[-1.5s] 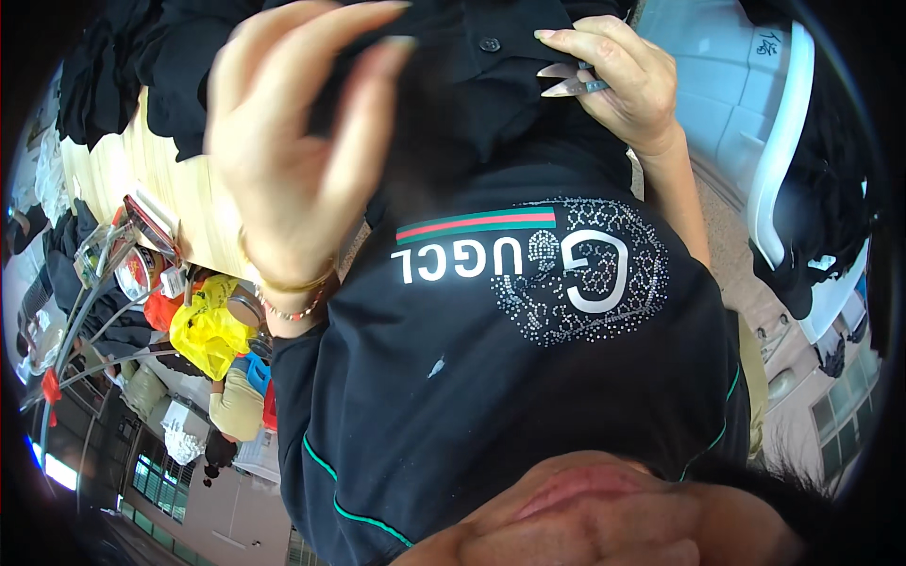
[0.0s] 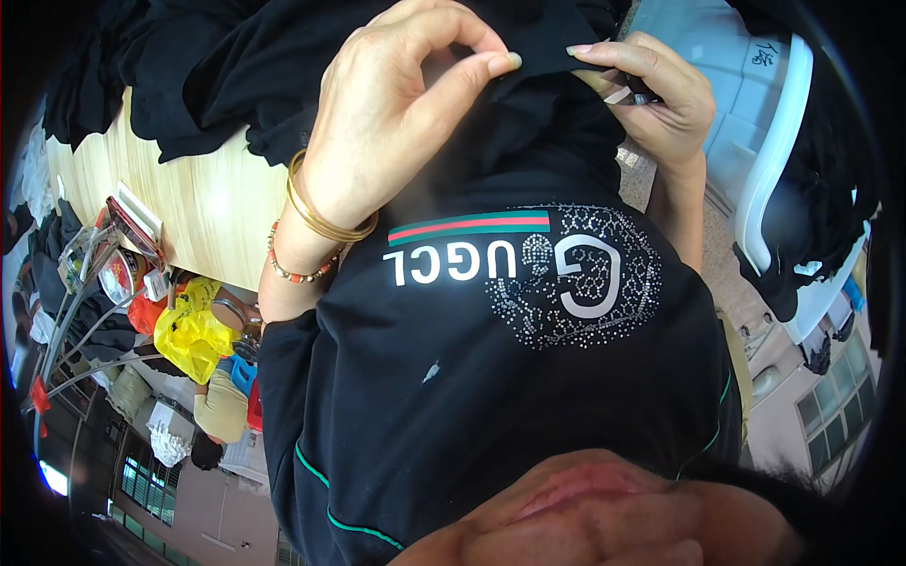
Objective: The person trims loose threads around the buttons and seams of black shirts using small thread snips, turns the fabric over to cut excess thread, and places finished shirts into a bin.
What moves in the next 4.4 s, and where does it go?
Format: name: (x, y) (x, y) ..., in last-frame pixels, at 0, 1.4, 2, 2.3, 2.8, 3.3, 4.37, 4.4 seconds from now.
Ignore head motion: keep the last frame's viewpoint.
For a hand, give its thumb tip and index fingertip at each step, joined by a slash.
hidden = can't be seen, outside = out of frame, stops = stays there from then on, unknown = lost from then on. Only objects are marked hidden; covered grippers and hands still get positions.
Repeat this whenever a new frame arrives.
small metal thread snips: (631, 89) (581, 46) (498, 65) (497, 66) (507, 61) (479, 86) (480, 69) (485, 63)
black buttoned shirt: (524, 85) (445, 104) (439, 125) (441, 125) (452, 123) (435, 136) stops
left hand: (492, 69)/(493, 58) (315, 48)/(307, 31) (428, 148)/(418, 130) (422, 156)/(409, 142) (426, 134)/(418, 121) (386, 149)/(391, 140) (355, 184)/(364, 188) (327, 190)/(344, 201)
right hand: (585, 74)/(577, 47) (559, 73)/(552, 21) (489, 86)/(466, 33) (488, 87)/(464, 35) (491, 78)/(468, 29) (472, 108)/(445, 55) (475, 84)/(457, 46) (480, 80)/(461, 39)

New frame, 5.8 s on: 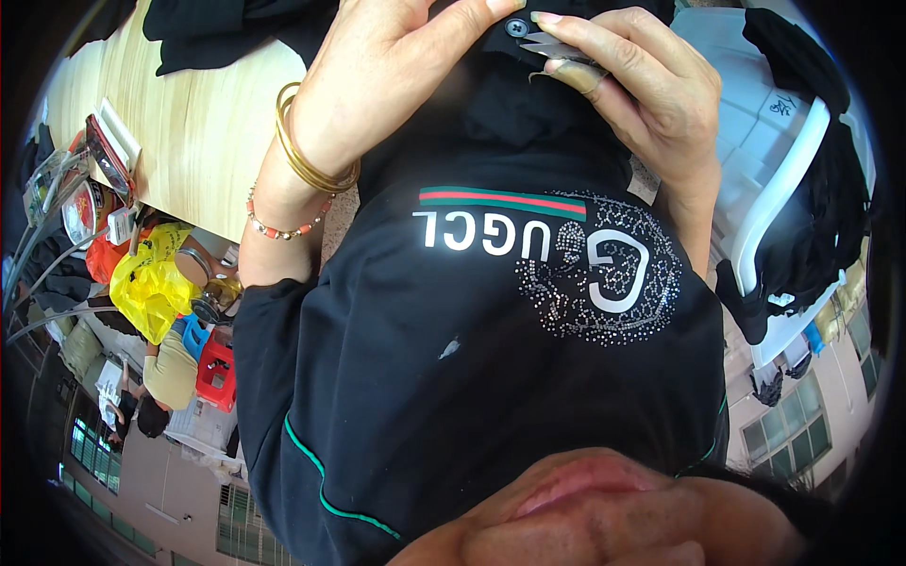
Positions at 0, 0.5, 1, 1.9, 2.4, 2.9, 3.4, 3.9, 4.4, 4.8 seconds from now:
small metal thread snips: (563, 51) (550, 46) (729, 54) (640, 20) (639, 10) outside outside outside outside outside
black buttoned shirt: (503, 82) (496, 82) (592, 79) (563, 29) (541, 31) (475, 35) (470, 33) (401, 60) outside outside
left hand: (497, 1)/(484, 10) (495, 1)/(489, 12) (523, 88)/(588, 37) outside outside outside (402, 14)/outside (326, 13)/outside (384, 18)/outside unknown
right hand: (550, 62)/(548, 15) (541, 59)/(539, 11) (673, 21)/outside (616, 23)/outside (612, 17)/outside (520, 7)/outside outside (429, 16)/outside (455, 4)/outside outside

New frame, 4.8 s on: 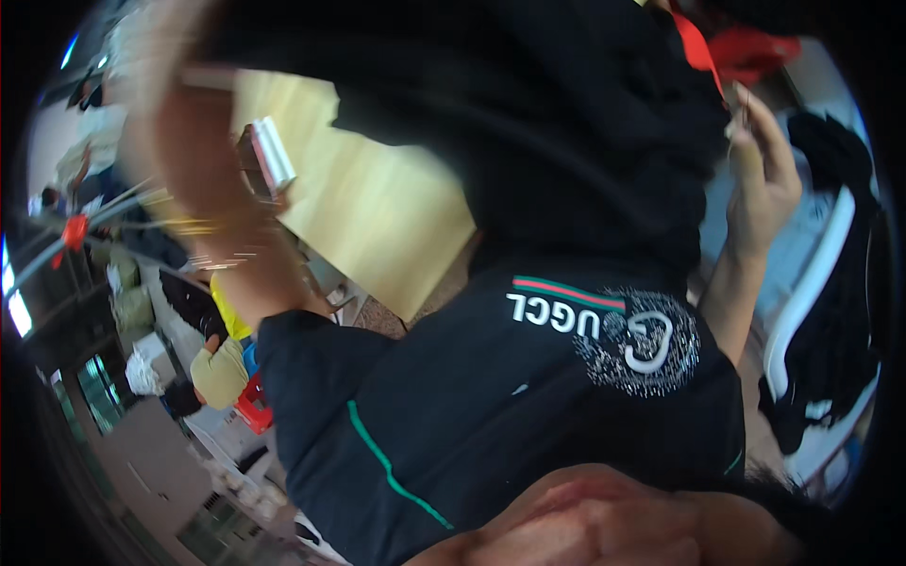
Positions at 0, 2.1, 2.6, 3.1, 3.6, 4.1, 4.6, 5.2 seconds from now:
small metal thread snips: (738, 119) hidden hidden (788, 161) (735, 144) (596, 170) (739, 190) (773, 146)
black buttoned shirt: hidden hidden (849, 176) (573, 161) (599, 133) (550, 164) (603, 175) (647, 175)
left hand: (209, 62)/(214, 17) (379, 35)/outside outside/(698, 15) unknown

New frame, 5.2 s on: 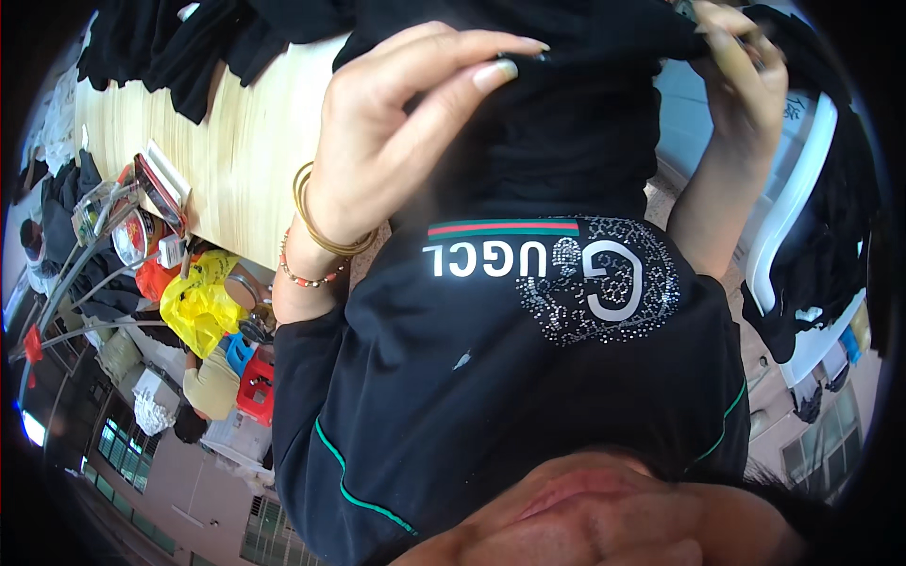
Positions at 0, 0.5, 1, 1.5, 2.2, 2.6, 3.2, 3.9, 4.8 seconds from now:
small metal thread snips: (736, 35) (737, 94) (596, 82) (582, 88) (561, 90) (560, 81) (636, 39) (606, 11) (511, 13)
black buttoned shirt: (566, 78) (563, 103) (541, 125) (544, 126) (540, 129) (543, 124) (553, 74) (532, 81) (470, 88)
left hand: (476, 89)/(508, 62) (468, 102)/(509, 90) (469, 96)/(502, 70) (488, 100)/(519, 77) (483, 100)/(508, 77) (488, 93)/(511, 70) outside outside outside/(454, 13)
right hand: (715, 34)/(707, 18) (723, 128)/(687, 82) (576, 102)/(571, 40) (576, 107)/(559, 52) (560, 104)/(548, 55) (561, 94)/(549, 55) (612, 61)/outside (598, 22)/outside (511, 29)/outside

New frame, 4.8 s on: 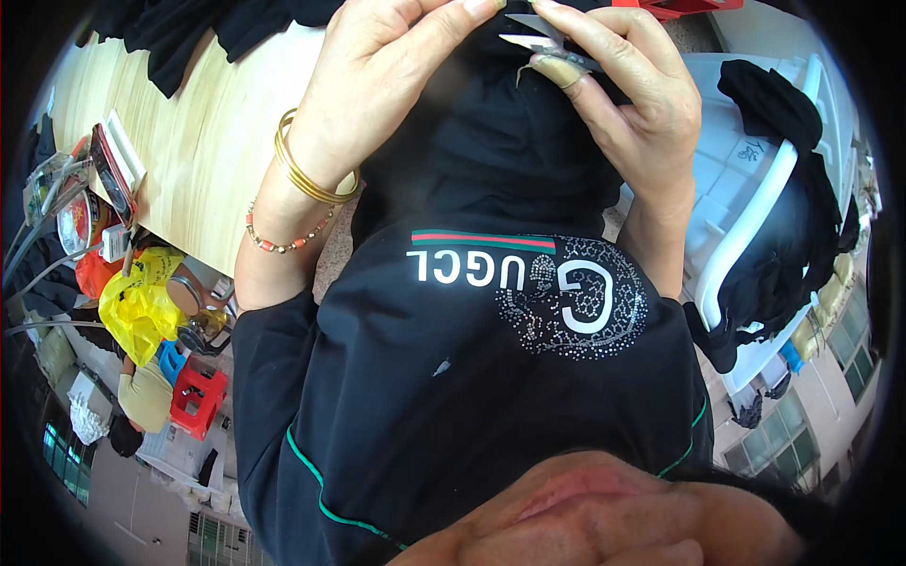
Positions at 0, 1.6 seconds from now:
black buttoned shirt: (488, 106) (435, 23)
right hand: (540, 57)/outside (693, 56)/(683, 50)

